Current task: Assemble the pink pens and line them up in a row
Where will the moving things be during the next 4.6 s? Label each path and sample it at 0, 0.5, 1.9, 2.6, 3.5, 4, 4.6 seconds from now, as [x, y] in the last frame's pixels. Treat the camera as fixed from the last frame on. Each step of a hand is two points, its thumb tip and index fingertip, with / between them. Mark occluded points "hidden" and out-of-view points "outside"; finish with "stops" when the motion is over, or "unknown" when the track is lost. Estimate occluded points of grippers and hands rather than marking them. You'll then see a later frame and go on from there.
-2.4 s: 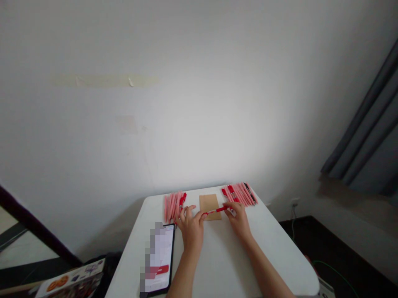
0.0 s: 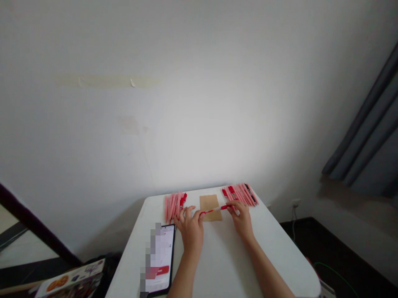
red pen cap: [226, 207] [230, 204] [229, 205] [226, 209] [221, 213] [219, 215] [224, 212]
red ink pen refill: [211, 210] [209, 208] [197, 212] [196, 212] hidden hidden hidden
clear pen barrel with red end: [218, 209] [222, 205] [221, 207] [218, 211] [213, 219] [208, 217] [207, 214]
small red pen tip: [203, 214] [200, 212] [197, 219] hidden hidden hidden hidden
left hand: [202, 215]/[203, 213] [200, 214]/[200, 213] [197, 219]/[193, 218] [207, 220]/[207, 214] [208, 224]/[210, 221] [204, 220]/[206, 217] [202, 218]/[204, 215]
right hand: [229, 206]/[227, 205] [233, 205]/[231, 202] [232, 205]/[230, 203] [227, 207]/[226, 206] [222, 213]/[221, 209] [220, 216]/[216, 213] [227, 211]/[222, 208]

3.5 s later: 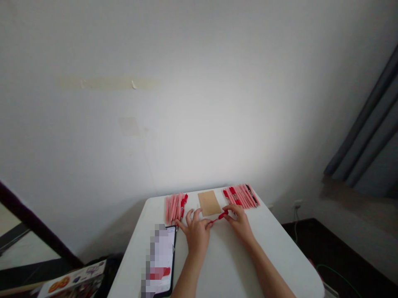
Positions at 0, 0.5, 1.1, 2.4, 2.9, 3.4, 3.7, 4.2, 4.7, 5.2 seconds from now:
clear pen barrel with red end: [215, 220] [210, 218] [209, 215] [207, 215] [211, 218] stops
left hand: [210, 225]/[212, 222] [205, 221]/[208, 218] [204, 219]/[205, 216] [202, 218]/[204, 215] [209, 220]/[211, 217] [210, 221]/[212, 219] [210, 222]/[211, 221] [211, 225]/[211, 225] stops
right hand: [224, 214]/[223, 210] [222, 217]/[218, 214] [228, 212]/[224, 209] [223, 218]/[219, 216] [220, 218]/[218, 213] [221, 215]/[220, 215] [224, 214]/[221, 215] [224, 218]/[219, 219] [224, 222]/[218, 219] [222, 221]/[217, 223]

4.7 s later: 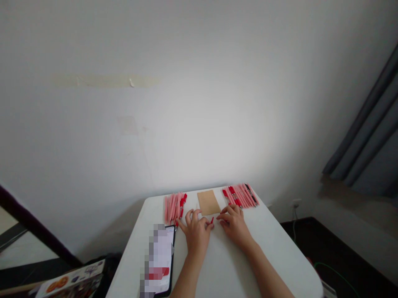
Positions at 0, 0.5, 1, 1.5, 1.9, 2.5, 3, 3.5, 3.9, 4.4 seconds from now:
red ink pen refill: hidden hidden hidden [198, 211] [197, 214] [203, 209] [215, 217] [215, 214] [216, 212] [219, 209]
small red pen tip: hidden hidden hidden hidden [197, 221] [198, 217] [208, 220] [205, 217] [202, 217] [198, 220]
left hand: [210, 225]/[210, 226] [211, 226]/[211, 225] [211, 225]/[211, 224] [198, 220]/[198, 214] [195, 220]/[194, 219] [198, 217]/[197, 217] [210, 220]/[211, 217] [207, 219]/[208, 216] [203, 218]/[204, 215] [197, 218]/[196, 218]
right hand: [222, 221]/[216, 219] [221, 221]/[215, 222] [220, 221]/[215, 221] [230, 212]/[226, 211] [230, 211]/[225, 212] [230, 211]/[225, 211] [221, 215]/[216, 211] [224, 212]/[220, 211] [227, 209]/[223, 208] [228, 208]/[224, 207]

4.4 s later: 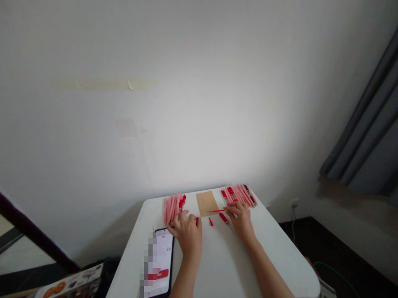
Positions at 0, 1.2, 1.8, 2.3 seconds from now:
left hand: [196, 219]/[196, 219] [204, 220]/[204, 213] [202, 219]/[204, 218] [198, 223]/[200, 223]

